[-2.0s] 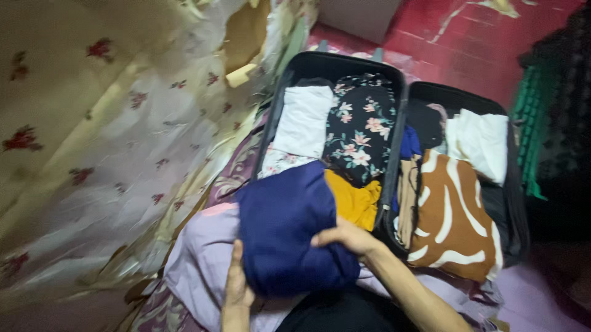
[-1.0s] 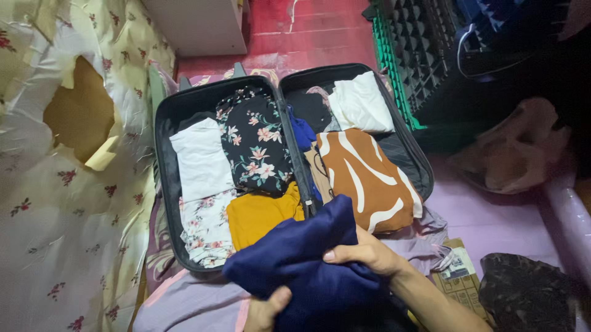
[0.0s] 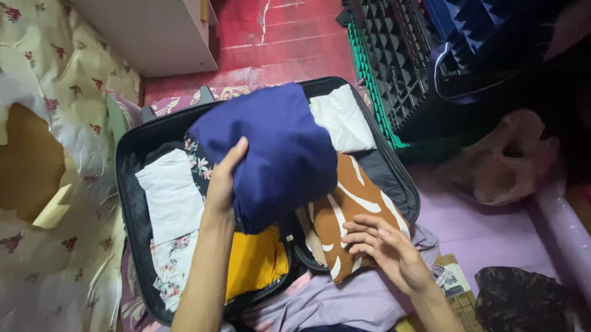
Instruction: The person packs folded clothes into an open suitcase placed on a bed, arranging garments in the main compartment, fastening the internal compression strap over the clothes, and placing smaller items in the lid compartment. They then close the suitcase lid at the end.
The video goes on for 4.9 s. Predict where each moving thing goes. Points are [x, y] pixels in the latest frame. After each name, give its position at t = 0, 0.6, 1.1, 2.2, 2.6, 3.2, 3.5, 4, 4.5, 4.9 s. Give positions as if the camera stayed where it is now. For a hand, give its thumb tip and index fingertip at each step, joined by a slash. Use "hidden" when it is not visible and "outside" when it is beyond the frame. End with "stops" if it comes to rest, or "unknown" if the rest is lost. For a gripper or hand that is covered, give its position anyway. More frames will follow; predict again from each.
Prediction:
navy blue folded garment: [272, 152] [300, 129] [306, 123] [299, 131] stops
black floral garment: [199, 161] [199, 161] [199, 161] [199, 161] [199, 161] [223, 179] [224, 183] [222, 188] [257, 266] [258, 288]
left hand: [243, 143]/[259, 136] [273, 104]/[286, 107] [279, 115]/[264, 100] [234, 236]/[223, 224] [221, 212]/[231, 219] [200, 208]/[204, 199] [224, 207]/[221, 198] [224, 217]/[226, 207] [266, 309]/[263, 299] outside
right hand: [382, 232]/[355, 219] [381, 230]/[357, 216] [381, 235]/[356, 219] [346, 259]/[319, 246] [333, 276]/[309, 265] [333, 275]/[311, 268] [331, 277]/[308, 269] [333, 277]/[312, 271] [308, 242]/[291, 251] [279, 251]/[272, 261]

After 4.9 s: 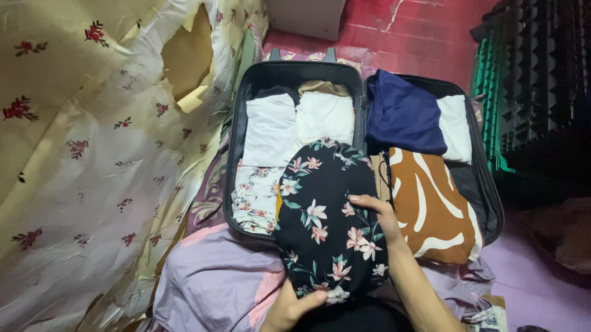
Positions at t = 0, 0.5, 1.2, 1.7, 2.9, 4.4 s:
black floral garment: [330, 219] [339, 205] [319, 274] [338, 251] [341, 249] [272, 123]
left hand: [323, 294]/[323, 268] [325, 241]/[328, 220] [327, 260]/[329, 251] [267, 235]/[260, 223] [297, 235]/[311, 227] [250, 129]/[256, 126]
right hand: [356, 200]/[346, 205] [368, 222]/[356, 207] [325, 300]/[312, 254] [359, 240]/[351, 239] [374, 223]/[355, 222] [343, 181]/[330, 181]

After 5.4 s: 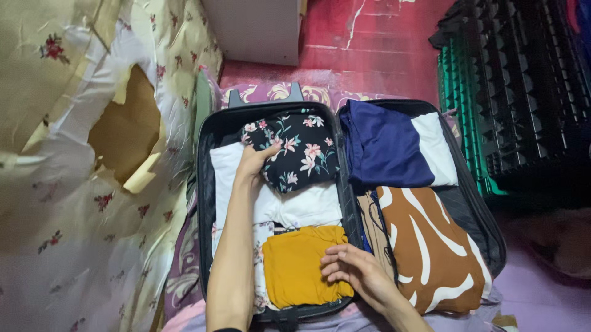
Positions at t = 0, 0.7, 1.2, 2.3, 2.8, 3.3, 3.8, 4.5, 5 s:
navy blue folded garment: [385, 146] [385, 146] [385, 146] [385, 146] [392, 141] [393, 142] [389, 105] [244, 157] [245, 160]
black floral garment: [295, 150] [301, 145] [300, 144] [307, 144] stops
left hand: [280, 146]/[278, 137] [262, 120]/[281, 122] [271, 118]/[257, 138] [337, 141]/[325, 122] [393, 128]/[355, 130] [390, 123]/[382, 127] [355, 102]/[358, 93] [219, 152]/[227, 155] [257, 146]/[239, 123]
right hand: [343, 252]/[329, 253] [347, 254]/[333, 255] [347, 255]/[333, 255] [345, 262]/[333, 258] [346, 264]/[334, 259] [347, 265]/[335, 260] [349, 261]/[336, 258] [346, 264]/[333, 260] [345, 264]/[332, 261]

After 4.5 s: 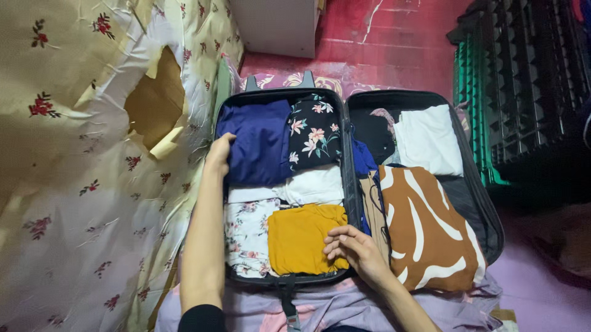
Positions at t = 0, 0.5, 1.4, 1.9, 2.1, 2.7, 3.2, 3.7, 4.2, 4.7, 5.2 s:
white folded garment: [428, 140] [428, 140] [428, 140] [428, 140] [428, 140] [428, 140] [428, 140] [425, 131] [431, 133] [431, 129] [302, 219]
left hand: [235, 134]/[241, 139] [268, 127]/[253, 104] [275, 148]/[266, 122] [344, 174]/[340, 174] [395, 207]/[380, 217] [408, 223]/[386, 231] [406, 224]/[383, 229] [402, 226]/[381, 232] [403, 231]/[385, 228] [380, 230]/[381, 229] [268, 220]/[273, 205]
right hand: [343, 238]/[332, 235] [342, 239]/[330, 236] [348, 233]/[336, 232] [344, 235]/[334, 233] [341, 251]/[333, 247] [401, 282]/[395, 286] [463, 166]/[448, 179] [432, 149]/[436, 154] [447, 140]/[443, 135] [466, 126]/[456, 115] [333, 208]/[328, 198]

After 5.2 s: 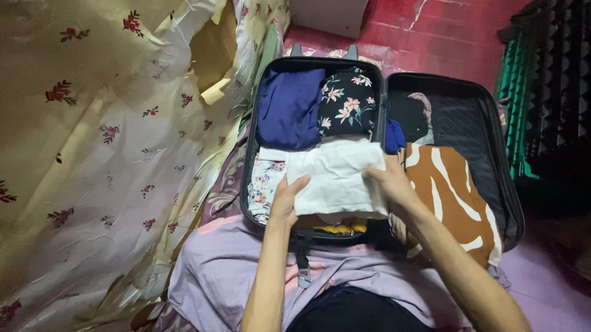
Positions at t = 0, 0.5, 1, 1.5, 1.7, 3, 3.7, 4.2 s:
white folded garment: [334, 179] [332, 174] [334, 172] [338, 166] stops
brown and white patterned garment: [450, 203] [450, 203] [450, 203] [450, 203] [450, 203] [447, 213] [338, 268] [308, 236]
left hand: [301, 176]/[306, 165] [306, 163]/[307, 161] [311, 161]/[307, 161] [372, 184]/[359, 149] [377, 185]/[365, 152] [440, 204]/[445, 188] [327, 198]/[325, 181] [291, 212]/[298, 204]
right hand: [366, 170]/[363, 162] [367, 182]/[372, 166] [337, 204]/[356, 178] [351, 262]/[356, 240] [356, 273]/[358, 251] [486, 267]/[516, 219] [355, 251]/[340, 226] [320, 225]/[314, 211]

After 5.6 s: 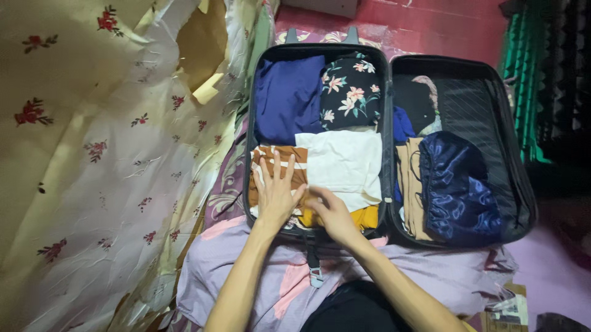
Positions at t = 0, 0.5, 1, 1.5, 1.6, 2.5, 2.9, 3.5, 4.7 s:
shiny navy satin garment: [459, 188] [459, 188] [459, 188] [449, 210] [442, 215] [345, 231] [340, 181] [345, 175] [341, 178]
left hand: [304, 186]/[291, 156] [302, 182]/[289, 155] [360, 187]/[353, 175] [453, 197]/[459, 195] [441, 203]/[446, 201] [321, 193]/[306, 170] [330, 194]/[312, 170] [365, 186]/[359, 157] [434, 203]/[404, 187]
right hand: [312, 204]/[311, 189] [380, 244]/[370, 236] [438, 232]/[459, 200] [431, 275]/[441, 250] [440, 281]/[443, 260] [386, 223]/[371, 210] [376, 186]/[370, 177] [459, 201]/[475, 186] [476, 199]/[488, 196]

